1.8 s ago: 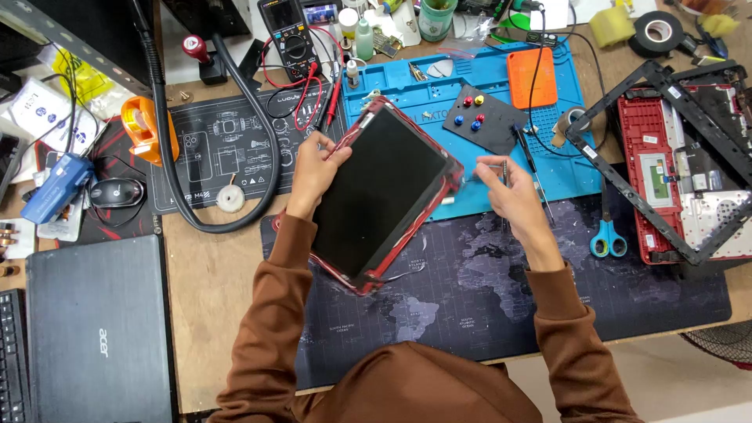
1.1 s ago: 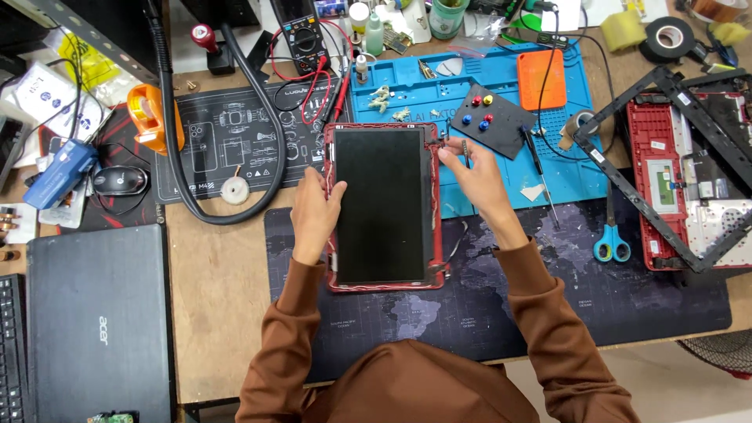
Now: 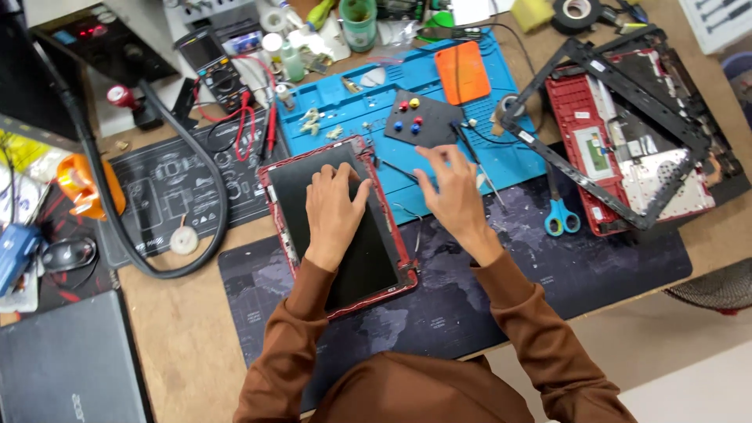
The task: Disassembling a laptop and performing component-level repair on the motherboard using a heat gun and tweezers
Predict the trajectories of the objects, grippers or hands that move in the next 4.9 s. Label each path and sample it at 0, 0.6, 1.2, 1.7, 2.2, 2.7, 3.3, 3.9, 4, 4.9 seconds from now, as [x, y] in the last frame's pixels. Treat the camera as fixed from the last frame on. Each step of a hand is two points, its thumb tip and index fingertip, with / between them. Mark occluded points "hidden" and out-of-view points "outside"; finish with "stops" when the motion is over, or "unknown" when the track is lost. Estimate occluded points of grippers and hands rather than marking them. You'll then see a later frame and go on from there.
black Acer screen bezel: [605, 132] [605, 132] [637, 94] [576, 89] [263, 77] [236, 151] [287, 187] [296, 203] stops
left hand: [369, 181]/[354, 186] [515, 160]/[511, 155] [498, 134]/[538, 95] [408, 133]/[419, 95] [274, 192]/[287, 182] [252, 243]/[262, 235] [263, 260]/[275, 258] [265, 271]/[265, 262] [256, 262]/[230, 250] [357, 168]/[356, 157]
right hand: [416, 172]/[416, 150] [535, 153]/[551, 134] [531, 150]/[537, 134] [491, 213]/[495, 220] [384, 162]/[381, 157] [377, 157]/[367, 152] [363, 154]/[363, 151] [364, 151]/[361, 144] [367, 148]/[366, 141] [370, 151]/[368, 142]

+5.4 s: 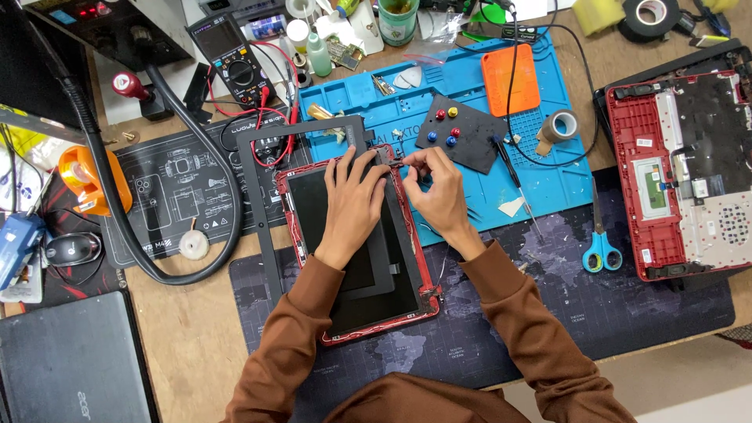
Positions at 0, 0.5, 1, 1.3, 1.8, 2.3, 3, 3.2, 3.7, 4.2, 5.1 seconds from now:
left hand: [384, 181]/[389, 172] [376, 182]/[387, 172] [381, 177]/[393, 170] [380, 179]/[391, 169] [382, 182]/[394, 171] [338, 185]/[343, 165] [300, 202]/[300, 185] [294, 204]/[295, 187] [365, 187]/[368, 173] [382, 184]/[390, 169] [305, 196]/[290, 167]
right hand: [414, 170]/[406, 163] [411, 168]/[403, 162] [409, 169]/[401, 165] [409, 172]/[403, 174] [426, 181]/[423, 174] [458, 187]/[456, 178] [410, 174]/[413, 171] [411, 172]/[410, 169] [406, 184]/[407, 183] [402, 186]/[401, 174] [406, 194]/[400, 175]

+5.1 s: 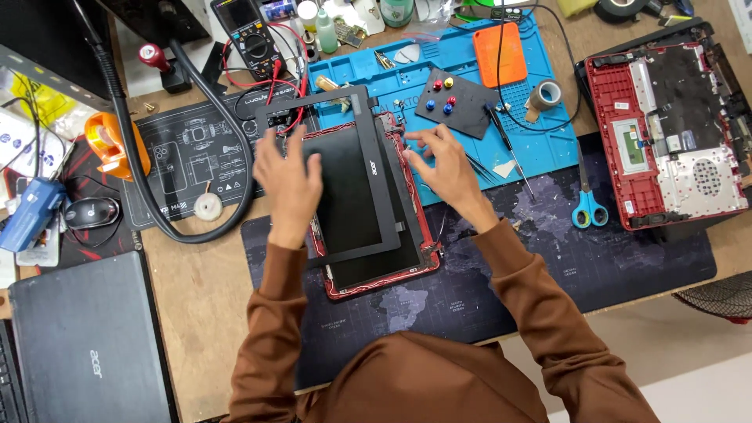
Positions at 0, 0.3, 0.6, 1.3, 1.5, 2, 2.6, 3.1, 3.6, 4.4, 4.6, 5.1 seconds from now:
black Acer screen bezel: [327, 176] [327, 177] [326, 179] [342, 203] [351, 208] [355, 205] [353, 202] [353, 205] stops
left hand: [315, 158]/[302, 129] [280, 181]/[261, 154] [280, 184]/[269, 160] [286, 206]/[282, 183] [296, 213]/[294, 189] [307, 205]/[303, 182] [305, 205]/[301, 181] [306, 208]/[301, 184] [311, 207]/[307, 183] [314, 208]/[310, 190] stops
right hand: [409, 154]/[404, 136] [385, 171]/[382, 155] [380, 176]/[379, 157] [391, 187]/[395, 171] [397, 195]/[403, 182] [402, 188]/[410, 177] [402, 186]/[408, 174] [399, 189]/[405, 177] [405, 186]/[409, 174] [402, 187]/[404, 167] stops

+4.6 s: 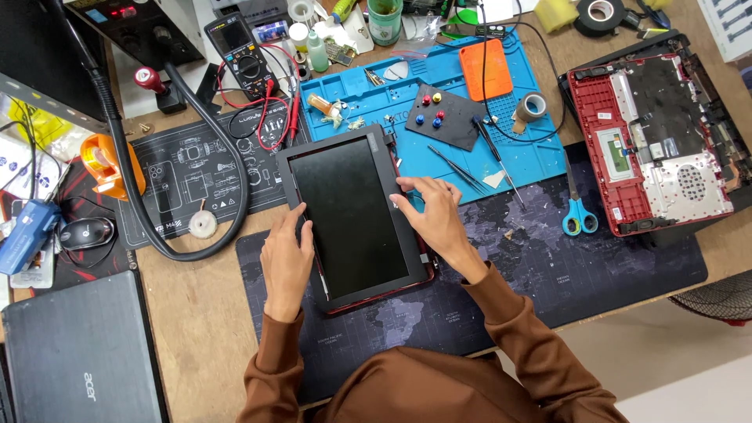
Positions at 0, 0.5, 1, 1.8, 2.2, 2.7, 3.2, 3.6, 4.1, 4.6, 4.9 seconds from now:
red laptop lid with LCD screen: [356, 223] [356, 223] [357, 221] [355, 226] [354, 224] [393, 202] [533, 160] [623, 135] [637, 142] [654, 136] [654, 136]
black Acer screen bezel: [351, 217] [352, 217] [347, 216] [343, 219] [341, 221] [377, 195] [505, 153] [598, 140] [620, 142] [679, 89] [743, 80]
left hand: [306, 224]/[304, 207] [309, 224]/[307, 206] [306, 229]/[270, 196] [316, 225]/[296, 201] [306, 228]/[292, 201] [335, 198]/[327, 177] [484, 137]/[486, 117] [577, 124]/[577, 121] [614, 123]/[613, 126] [618, 105]/[621, 97] [641, 108]/[646, 98]
right hand: [394, 199]/[394, 182] [395, 197]/[395, 182] [392, 198]/[389, 178] [395, 192]/[396, 176] [403, 190]/[408, 164] [455, 178]/[449, 159] [619, 134]/[619, 115] [707, 98]/[697, 85] [719, 99]/[712, 90] outside outside

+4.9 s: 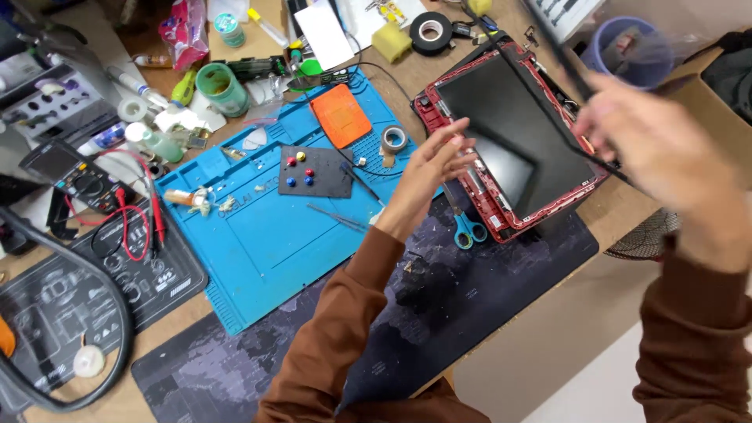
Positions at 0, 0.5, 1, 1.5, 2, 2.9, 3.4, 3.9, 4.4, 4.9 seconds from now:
black Acer screen bezel: [552, 76] [509, 126] [495, 140] stops
black tweezers: [337, 217] [337, 217] [337, 217] [337, 217] [337, 217] [325, 213] [318, 210] [273, 235] [97, 185] hidden
left hand: [460, 138]/[469, 121] [372, 190]/[385, 178] [251, 262]/[255, 243] [80, 406]/[108, 410] [143, 297]/[164, 306] [174, 269]/[191, 280] [252, 240]/[256, 241] [237, 242]/[252, 239] [164, 241]/[130, 229] [161, 241]/[159, 227]
right hand: [599, 101]/[577, 133] [465, 161]/[475, 140] [303, 259]/[288, 245] [188, 233]/[175, 218] [195, 205]/[203, 201] [156, 161]/[164, 164] [324, 222]/[314, 213] [268, 247]/[259, 235] [66, 177]/[68, 172] [12, 110]/[19, 102]

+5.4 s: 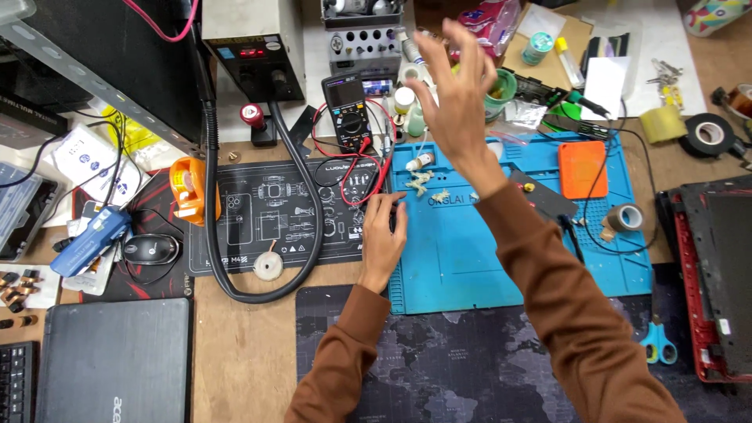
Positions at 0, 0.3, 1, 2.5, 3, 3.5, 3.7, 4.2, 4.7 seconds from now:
black precision screwdriver: [576, 247] [576, 247] [542, 246] [384, 25] hidden hidden hidden hidden hidden
small glue bottle with thin nozzle: [421, 161] [421, 161] [421, 161] [421, 161] [421, 161] hidden hidden hidden [396, 253]
left hand: [402, 204]/[406, 195] [415, 212]/[416, 206] [532, 296]/[531, 268] [391, 198]/[391, 202] [389, 196]/[390, 202] [389, 197]/[388, 203] [389, 196]/[387, 201] [390, 198]/[389, 198] [401, 266]/[408, 250]
right hand: [409, 75]/[418, 35] [451, 218]/[453, 213] [557, 269]/[553, 246] [377, 25]/[370, 17] [362, 15]/[363, 14] [374, 89]/[367, 73] [394, 171]/[379, 162] [417, 167]/[410, 162] [424, 268]/[422, 262]

